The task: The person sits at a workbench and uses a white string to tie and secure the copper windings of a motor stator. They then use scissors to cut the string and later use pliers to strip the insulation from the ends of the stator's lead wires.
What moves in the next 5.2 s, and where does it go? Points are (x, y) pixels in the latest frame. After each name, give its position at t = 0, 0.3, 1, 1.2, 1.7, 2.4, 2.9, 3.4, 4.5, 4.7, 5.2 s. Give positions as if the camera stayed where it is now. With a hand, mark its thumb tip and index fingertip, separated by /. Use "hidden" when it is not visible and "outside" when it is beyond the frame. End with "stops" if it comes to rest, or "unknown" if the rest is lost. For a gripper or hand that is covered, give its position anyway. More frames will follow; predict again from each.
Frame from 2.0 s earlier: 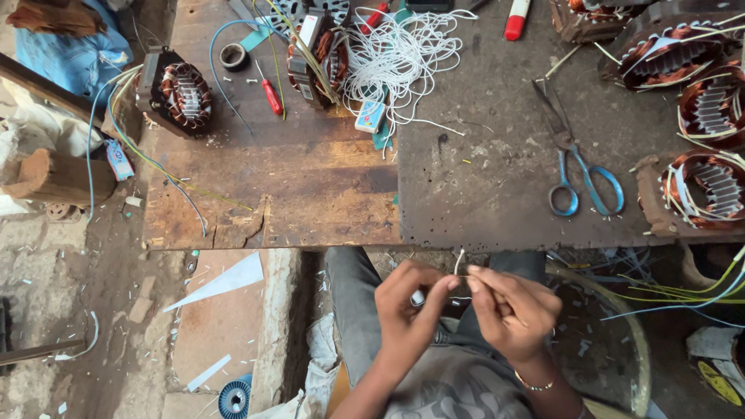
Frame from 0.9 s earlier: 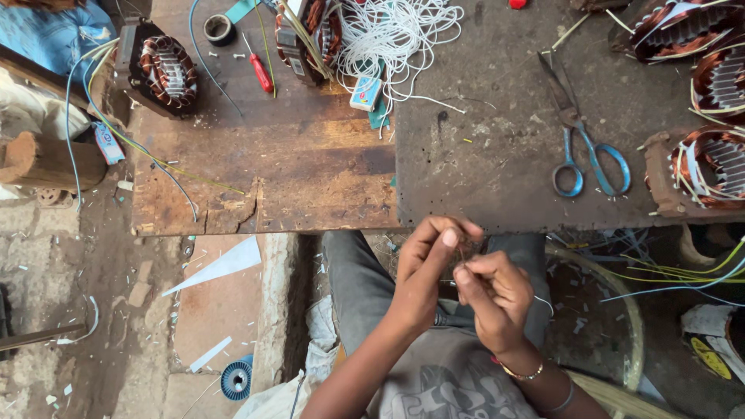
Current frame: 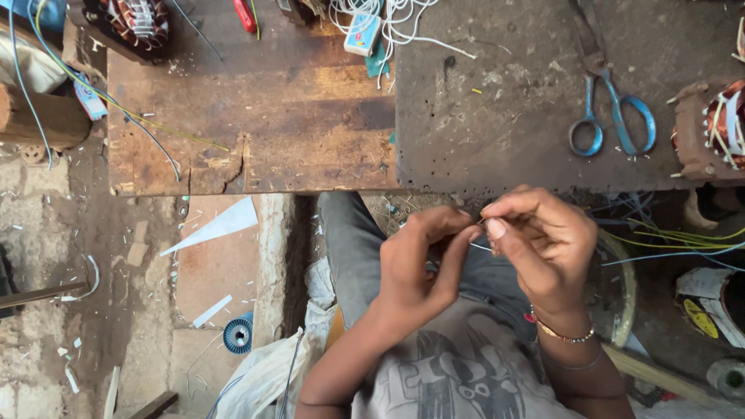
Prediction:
long white tying string: (446, 45) (446, 45) (446, 45) (446, 45) (446, 45) (446, 45) (459, 160) (482, 179) (469, 236) (473, 231) (463, 234)
twisted copper wire needle: (478, 221) (479, 219) (476, 230) (473, 229) (472, 230) (400, 200) hidden hidden (459, 234) (462, 236) (453, 236)
left hand: (473, 231)/(456, 215) (464, 237)/(464, 228) (461, 230)/(465, 234) (457, 229)/(461, 233) (451, 245)/(462, 225) (401, 210)/(399, 203) (436, 112)/(450, 84) (368, 17)/(373, 9) (445, 231)/(448, 223) (447, 239)/(451, 229) (439, 237)/(445, 229)
right hand: (497, 221)/(494, 212) (492, 219)/(493, 212) (492, 222)/(489, 217) (490, 227)/(488, 220) (478, 227)/(480, 223) (464, 70)/(471, 52) (538, 258)/(540, 253) (598, 347)/(599, 346) (485, 235)/(491, 220) (493, 234)/(491, 230) (487, 240)/(480, 241)

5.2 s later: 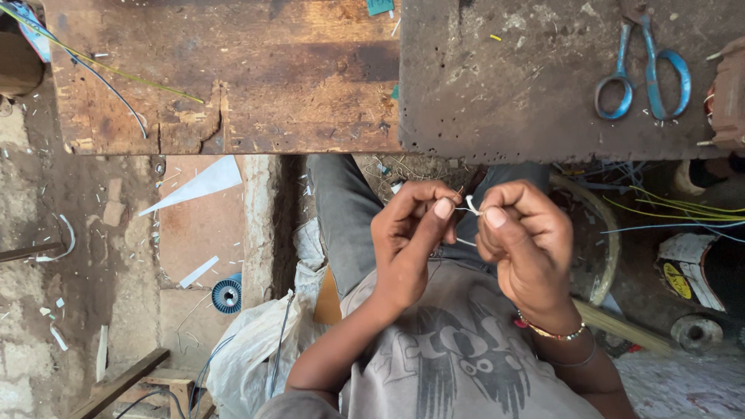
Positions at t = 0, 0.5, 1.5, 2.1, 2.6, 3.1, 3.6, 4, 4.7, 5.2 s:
long white tying string: (473, 206) (471, 202) (460, 204) (447, 222) (458, 210) (452, 218) (454, 221) (467, 217) (502, 221) (475, 209)
twisted copper wire needle: (459, 206) (460, 207) (458, 206) (446, 219) (455, 217) (450, 222) (449, 222) (456, 224) (456, 218) (456, 214)
left hand: (443, 207)/(450, 198) (445, 208)/(448, 202) (456, 214)/(450, 191) (441, 211)/(429, 208) (442, 224)/(446, 203) (445, 221)/(443, 211) (439, 229)/(432, 226) (458, 236)/(452, 214) (384, 211)/(398, 196) (445, 208)/(443, 212)
right hand: (497, 212)/(488, 213) (496, 203)/(488, 207) (484, 206)/(479, 201) (460, 218)/(460, 213) (473, 217)/(476, 217) (464, 225)/(466, 225) (465, 221)/(467, 223) (479, 203)/(478, 204) (580, 197)/(582, 190) (481, 211)/(484, 193)

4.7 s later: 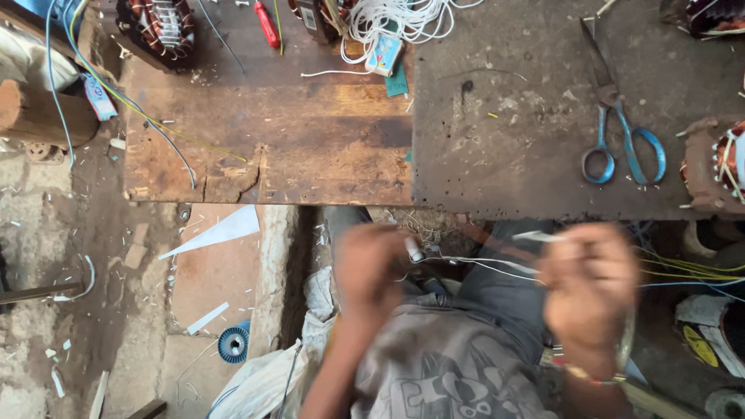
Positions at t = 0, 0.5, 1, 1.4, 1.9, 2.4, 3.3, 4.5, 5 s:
long white tying string: (501, 265) (476, 254) (459, 246) (512, 279) (453, 284) (466, 265) (469, 270) (447, 251) (508, 219)
twisted copper wire needle: (459, 262) (459, 259) (462, 264) (433, 271) (434, 269) hidden hidden hidden hidden
left hand: (395, 254)/(408, 241) (449, 253)/(447, 257) (455, 271)/(455, 266) (407, 268)/(405, 266) (428, 266)/(422, 262) (455, 278)/(453, 265) (464, 273)/(460, 261) (421, 270)/(436, 251) (347, 27)/outside
right hand: (568, 246)/(569, 240) (481, 256)/(482, 240) (472, 258)/(473, 253) (602, 281)/(625, 264) (471, 275)/(470, 269) (473, 266)/(484, 265) (473, 301)/(473, 299) (449, 263)/(449, 262) (556, 158)/(553, 166)

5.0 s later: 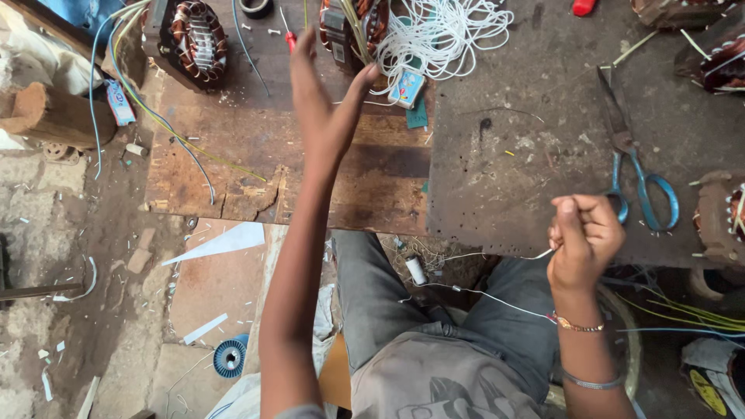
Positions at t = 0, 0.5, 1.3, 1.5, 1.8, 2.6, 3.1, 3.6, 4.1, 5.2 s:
copper-wound motor stator with lead wires: (353, 31) (350, 24) (470, 190) (451, 178) (448, 187) (497, 198) (502, 201) (511, 210) (500, 202) (496, 195)
long white tying string: (518, 256) (510, 262) (518, 271) (522, 277) (496, 290) (490, 308) (492, 287) (535, 279) (530, 271) (533, 269)
twisted copper wire needle: hidden hidden hidden hidden (503, 204) (544, 214) (525, 241) (555, 219) (539, 210) (531, 217)
left hand: (375, 67)/(312, 27) (386, 16)/outside (474, 157)/(434, 129) (430, 151)/(405, 129) (397, 170)/(385, 142) (472, 201)/(441, 155) (482, 197)/(445, 144) (534, 255)/(524, 216) (509, 257)/(503, 212) (491, 222)/(497, 209)
right hand: (567, 201)/(563, 208) (570, 203)/(566, 211) (573, 219)/(568, 222) (570, 215)/(563, 218) (515, 220)/(509, 219) (537, 242)/(532, 244) (527, 270)/(519, 269) (571, 241)/(564, 232) (574, 218)/(566, 221) (556, 237)/(548, 231)

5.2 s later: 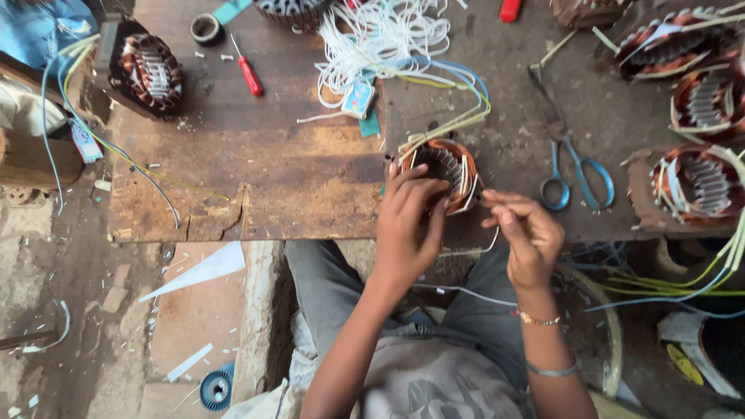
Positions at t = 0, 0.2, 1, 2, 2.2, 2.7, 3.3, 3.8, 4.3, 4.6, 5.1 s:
long white tying string: (489, 246) (487, 247) (487, 243) (453, 254) (447, 256) (444, 255) (459, 253) (454, 243) (452, 244) (452, 242) (445, 246)
twisted copper wire needle: (481, 198) (483, 195) (477, 203) (455, 211) (454, 214) (452, 220) (481, 216) (463, 208) (432, 199) (431, 191) (430, 190)
left hand: (441, 204)/(444, 191) (455, 225)/(455, 210) (458, 222)/(458, 211) (436, 221)/(425, 207) (451, 225)/(440, 193) (441, 223)/(434, 204) (437, 218)/(439, 196) (438, 214)/(442, 199) (437, 215)/(439, 200) stops
right hand: (504, 212)/(498, 208) (506, 212)/(498, 208) (503, 210)/(495, 207) (465, 211)/(467, 204) (464, 209)/(465, 206) (459, 219)/(461, 215) (489, 220)/(500, 211) (473, 210)/(477, 201) (457, 196)/(456, 191) (460, 202)/(453, 193) (455, 206)/(454, 203)

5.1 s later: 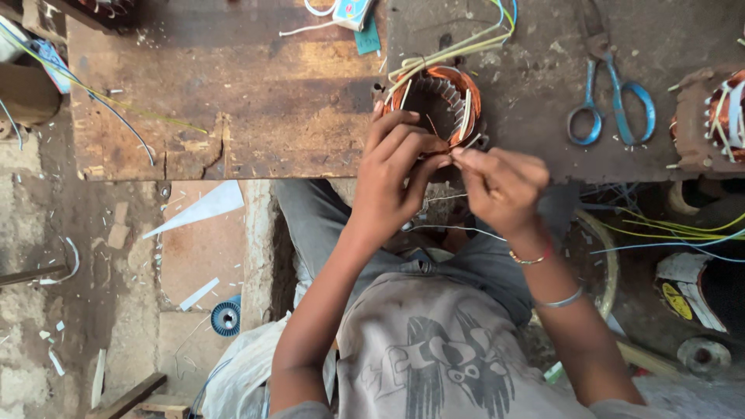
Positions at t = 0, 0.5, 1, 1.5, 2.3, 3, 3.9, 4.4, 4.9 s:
long white tying string: (448, 197) (454, 205) (459, 218) (442, 193) (445, 170) (494, 250) (455, 187) (472, 182) (486, 207)
twisted copper wire needle: (434, 130) (437, 143) (470, 180) (450, 157) (490, 152) hidden (485, 156) (513, 158) (547, 178)
left hand: (444, 159)/(440, 145) (444, 170)/(443, 153) (437, 169)/(442, 152) (441, 158)/(430, 93) (427, 158)/(439, 155) (435, 161)/(435, 149) (433, 271)/(471, 264) (448, 204)/(468, 182) (436, 179)/(453, 146)
right hand: (462, 150)/(462, 146) (464, 159)/(467, 159) (494, 210)/(502, 211) (462, 163)/(467, 157) (499, 176)/(508, 146) (529, 296)/(523, 303) (463, 180)/(470, 185) (476, 202)/(482, 208) (505, 253)/(516, 254)

